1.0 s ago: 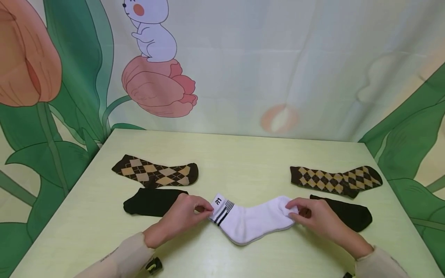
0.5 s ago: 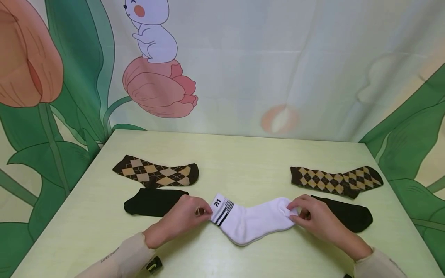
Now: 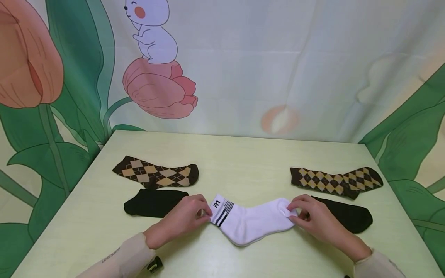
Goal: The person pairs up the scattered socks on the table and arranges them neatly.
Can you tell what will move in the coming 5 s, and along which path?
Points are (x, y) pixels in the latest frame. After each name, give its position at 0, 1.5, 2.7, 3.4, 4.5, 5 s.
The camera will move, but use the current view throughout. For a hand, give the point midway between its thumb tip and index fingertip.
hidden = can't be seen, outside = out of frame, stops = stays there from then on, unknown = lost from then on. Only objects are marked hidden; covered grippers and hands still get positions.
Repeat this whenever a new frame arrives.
pair of white socks with black stripes: (251, 223) (251, 223) (251, 221) (251, 201) (249, 177) (250, 166)
left hand: (207, 208) (219, 215) (219, 215) (220, 199) (221, 180) (221, 170)
right hand: (276, 207) (265, 210) (264, 212) (263, 194) (261, 172) (261, 166)

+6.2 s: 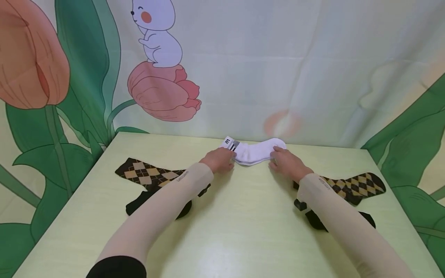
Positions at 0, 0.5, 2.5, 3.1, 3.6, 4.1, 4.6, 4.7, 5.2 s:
left hand: (228, 159) (228, 157) (226, 153) (222, 150) (210, 146) (184, 146) (159, 152) (154, 153) (141, 159)
right hand: (261, 159) (261, 157) (258, 153) (249, 153) (237, 156) (226, 157) (215, 160) (213, 161) (200, 164)

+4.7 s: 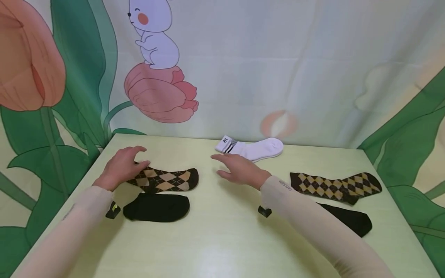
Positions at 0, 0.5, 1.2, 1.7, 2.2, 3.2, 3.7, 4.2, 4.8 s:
left hand: (152, 154) (138, 160) (136, 165) (136, 166) unknown
right hand: (211, 162) (197, 165) (188, 175) (187, 179) (190, 181) (188, 178) (187, 175) (191, 170) (200, 167)

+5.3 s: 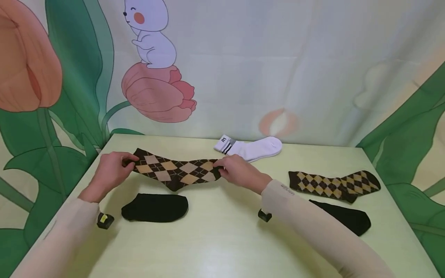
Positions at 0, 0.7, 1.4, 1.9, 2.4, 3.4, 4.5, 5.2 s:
brown argyle sock with large diamonds: (177, 172) (192, 177) (206, 181) (215, 185) (227, 190) (241, 209) (245, 218) (244, 218)
left hand: (141, 159) (154, 163) (166, 167) (173, 171) (182, 177) (196, 193) (199, 203) (201, 204)
right hand: (213, 166) (228, 170) (241, 173) (250, 175) (262, 179) (272, 194) (274, 201) (273, 204)

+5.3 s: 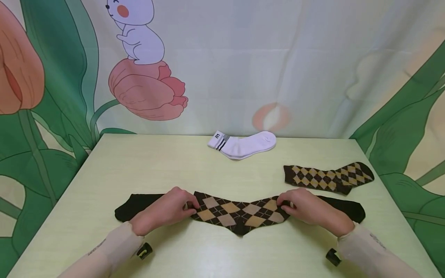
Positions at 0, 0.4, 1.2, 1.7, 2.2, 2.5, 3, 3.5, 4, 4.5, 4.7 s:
left hand: (195, 203) (195, 204) (195, 205) (197, 205) (203, 198) (210, 192) (224, 178) (242, 166) (257, 159) (266, 157) (270, 158)

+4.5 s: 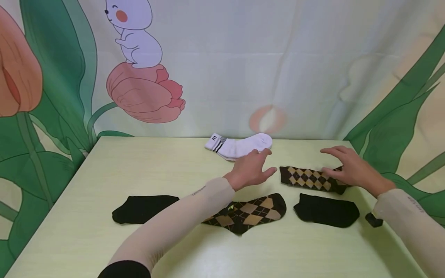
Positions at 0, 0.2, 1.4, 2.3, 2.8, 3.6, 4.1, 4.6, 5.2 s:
left hand: (263, 158) (266, 159) (281, 164) (283, 173) stops
right hand: (306, 158) (308, 158) (316, 162) (318, 165) (319, 166) (325, 172) (325, 175) stops

